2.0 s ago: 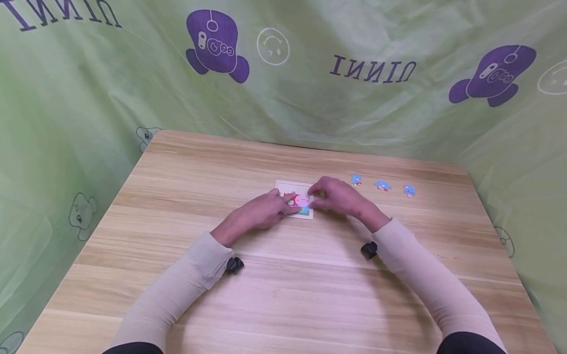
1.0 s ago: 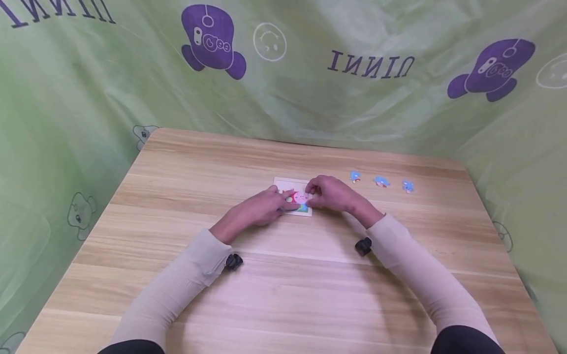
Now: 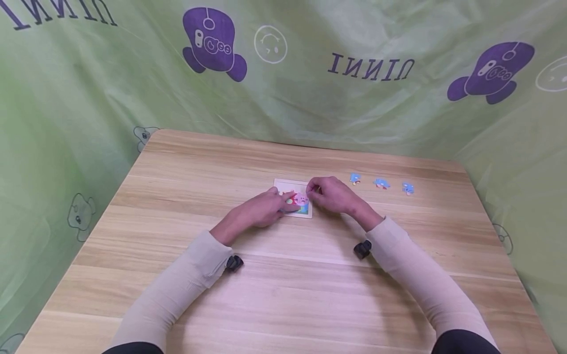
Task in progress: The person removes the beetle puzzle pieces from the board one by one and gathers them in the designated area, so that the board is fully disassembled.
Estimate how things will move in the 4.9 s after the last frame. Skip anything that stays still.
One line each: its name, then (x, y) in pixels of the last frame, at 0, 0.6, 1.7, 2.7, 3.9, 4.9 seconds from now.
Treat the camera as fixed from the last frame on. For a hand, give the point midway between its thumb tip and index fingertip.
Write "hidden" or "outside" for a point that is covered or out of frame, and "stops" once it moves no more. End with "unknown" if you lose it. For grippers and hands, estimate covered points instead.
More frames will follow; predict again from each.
pink puzzle piece: (302, 199) (302, 200) (301, 198) (299, 194) (331, 194) (381, 203)
right hand: (309, 195) (309, 195) (307, 194) (305, 190) (338, 192) (389, 200)

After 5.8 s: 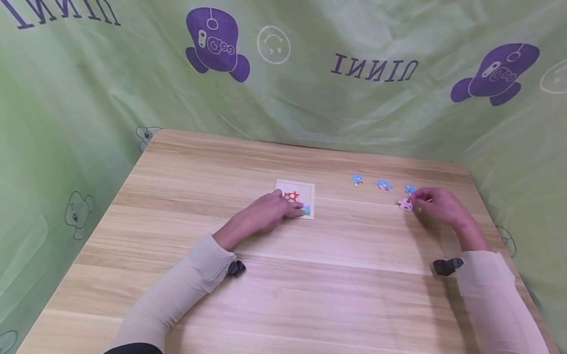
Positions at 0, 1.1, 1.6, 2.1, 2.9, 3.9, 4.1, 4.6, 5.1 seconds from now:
right hand: (413, 201) (415, 205) (398, 196) (366, 194) (323, 190) (297, 192) stops

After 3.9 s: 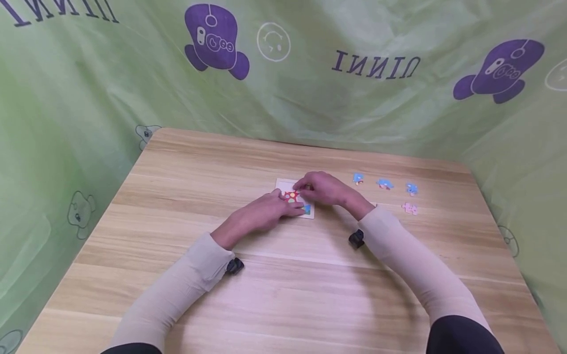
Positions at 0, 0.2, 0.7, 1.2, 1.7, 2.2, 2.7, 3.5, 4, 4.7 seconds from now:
red and yellow spotted puzzle piece: (293, 196) (293, 196) (293, 195) (292, 195) (306, 188) (340, 191) (368, 199) (385, 203) stops
right hand: (297, 191) (297, 191) (296, 190) (297, 187) (309, 181) (344, 184) (372, 191) (389, 197) stops

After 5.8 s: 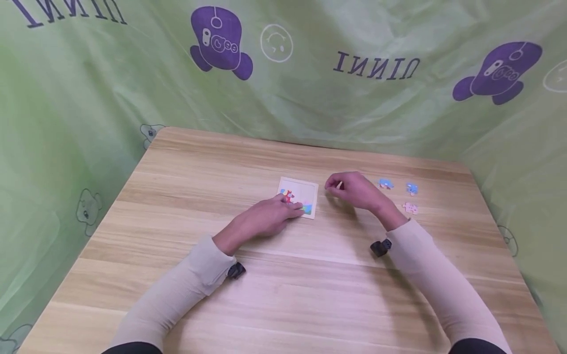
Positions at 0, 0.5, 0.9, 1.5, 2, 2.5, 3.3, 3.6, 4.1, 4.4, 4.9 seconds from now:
blue and red puzzle piece: (287, 195) (287, 195) (287, 195) (287, 195) (286, 195) (286, 195) (286, 192) (287, 191) (309, 191) (323, 193) (349, 197)
right hand: (328, 190) (310, 187) (297, 189) (291, 193) (289, 192) (289, 192) (289, 188) (293, 187) (314, 188) (330, 189) (355, 194)

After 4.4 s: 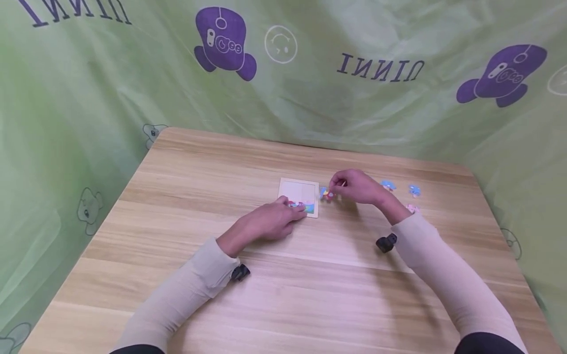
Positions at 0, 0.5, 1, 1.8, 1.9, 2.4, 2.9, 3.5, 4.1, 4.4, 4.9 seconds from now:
blue and red puzzle piece: (326, 194) (352, 199) (361, 201) (358, 201) (358, 201) hidden hidden (360, 201) stops
right hand: (332, 190) (358, 195) (367, 198) (363, 197) (362, 196) (344, 200) (316, 201) (309, 208) (309, 209) (309, 209) (312, 199)

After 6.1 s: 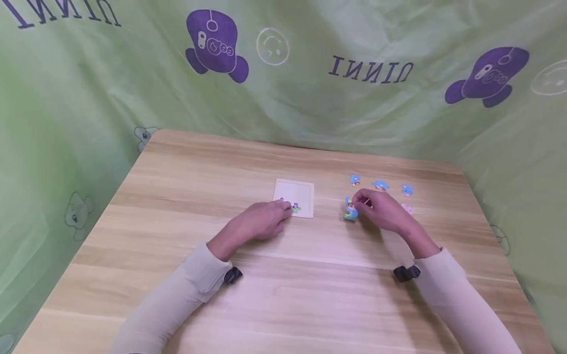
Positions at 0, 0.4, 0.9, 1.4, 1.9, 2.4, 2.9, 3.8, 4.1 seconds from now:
blue and green corner puzzle piece: (351, 211) (380, 220) (403, 224) stops
right hand: (356, 206) (384, 214) (408, 218) (410, 219) (408, 217) (388, 211) (349, 210) (302, 209) (295, 209)

